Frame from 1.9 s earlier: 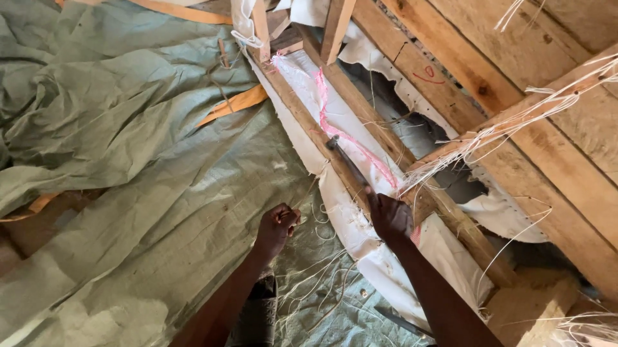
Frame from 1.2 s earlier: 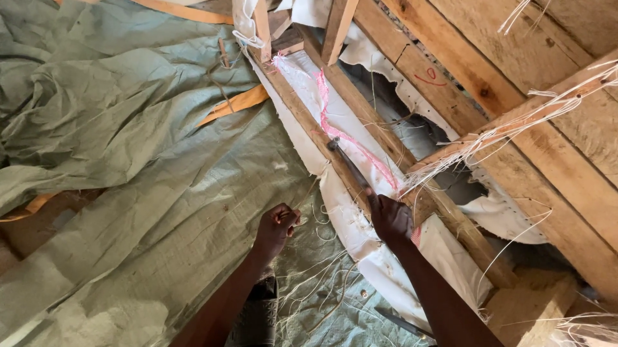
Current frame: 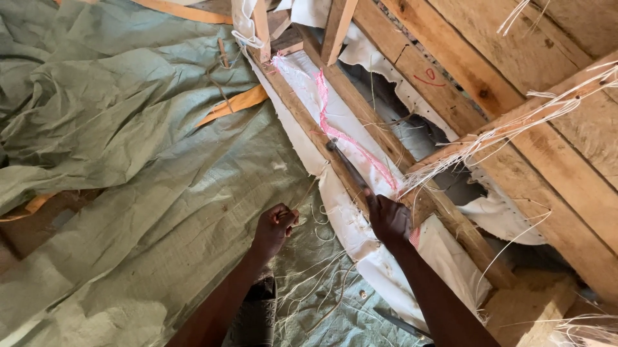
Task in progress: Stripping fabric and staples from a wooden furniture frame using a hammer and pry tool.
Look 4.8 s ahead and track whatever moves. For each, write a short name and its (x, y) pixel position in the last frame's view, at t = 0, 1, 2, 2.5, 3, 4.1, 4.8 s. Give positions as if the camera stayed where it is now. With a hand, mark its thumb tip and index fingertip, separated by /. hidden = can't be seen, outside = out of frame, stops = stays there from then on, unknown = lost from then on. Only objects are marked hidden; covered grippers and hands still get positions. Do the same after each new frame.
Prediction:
left hand: (297, 212)/(292, 222) (298, 212)/(294, 222) (297, 212)/(293, 221) (298, 211)/(294, 222) (297, 212)/(292, 223) (296, 215)/(295, 221) (304, 236)/(298, 236)
right hand: (363, 192)/(375, 214) (362, 190)/(374, 211) (359, 190)/(373, 210) (361, 189)/(374, 211) (361, 189)/(373, 212) (361, 192)/(375, 213) (380, 201)/(365, 189)

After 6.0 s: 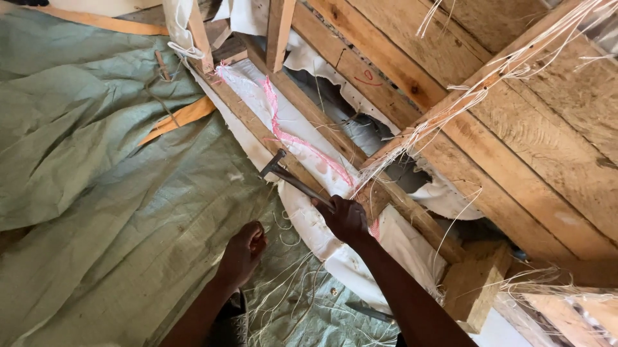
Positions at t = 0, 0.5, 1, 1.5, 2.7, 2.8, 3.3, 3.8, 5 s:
metal hammer: (295, 183) (396, 93) (386, 109) (321, 162) (396, 112) (410, 110) (405, 102) (299, 180) (298, 174)
thin white string: (267, 201) (267, 202) (267, 203) (267, 204) (265, 203) (266, 203) (265, 203) (263, 187) (279, 182)
left hand: (266, 239)/(256, 246) (265, 242)/(257, 247) (266, 242)/(259, 246) (266, 242)/(260, 245) (262, 239)/(255, 245) (262, 238)/(255, 245) (263, 240)/(256, 245) (255, 175)/(241, 174) (272, 181)/(277, 196)
right hand: (317, 210)/(310, 197) (388, 146)/(379, 165) (389, 151)/(378, 188) (337, 188)/(350, 208) (376, 145)/(373, 181) (388, 145)/(383, 175) (380, 148)/(374, 175) (313, 208)/(325, 224) (323, 213)/(311, 200)

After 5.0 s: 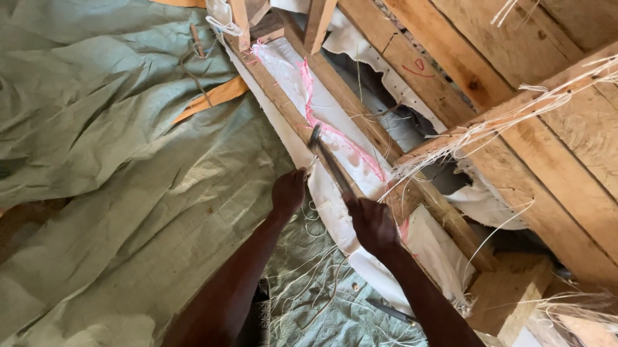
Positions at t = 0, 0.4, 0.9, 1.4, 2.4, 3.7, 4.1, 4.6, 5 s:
metal hammer: (333, 166) (332, 179) (525, 143) (432, 98) (357, 166) (347, 163) (344, 169) (348, 194) (350, 195)
left hand: (303, 170)/(305, 185) (303, 179)/(304, 181) (302, 178)/(308, 190) (299, 196)/(302, 197) (310, 180)/(296, 172) (306, 190)/(301, 208) (318, 184)/(314, 212) (318, 190)/(314, 207) (314, 189)/(306, 210)
right hand: (355, 208)/(345, 195) (359, 224)/(348, 204) (433, 186)/(403, 203) (394, 169)/(372, 200) (365, 215)/(373, 240) (368, 221)/(362, 213) (357, 218)/(368, 239) (379, 242)/(365, 228) (379, 240)/(371, 231)

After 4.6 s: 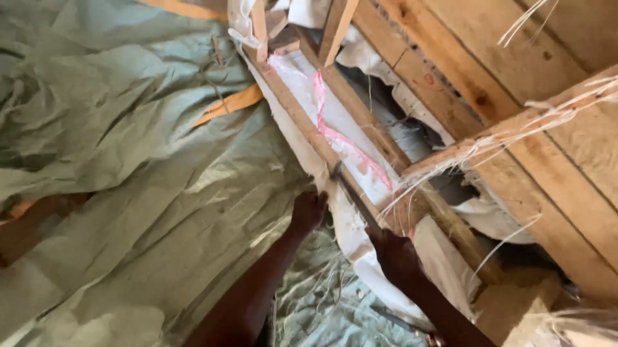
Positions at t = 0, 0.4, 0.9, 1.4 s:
metal hammer: (354, 197) (356, 198) (358, 187) (417, 168)
left hand: (326, 192)/(321, 209) (322, 191)/(313, 211) (322, 175)/(301, 195) (314, 178)/(314, 195)
right hand: (384, 245)/(370, 230) (383, 243)/(376, 234) (383, 232)/(373, 224) (379, 206)/(372, 219)

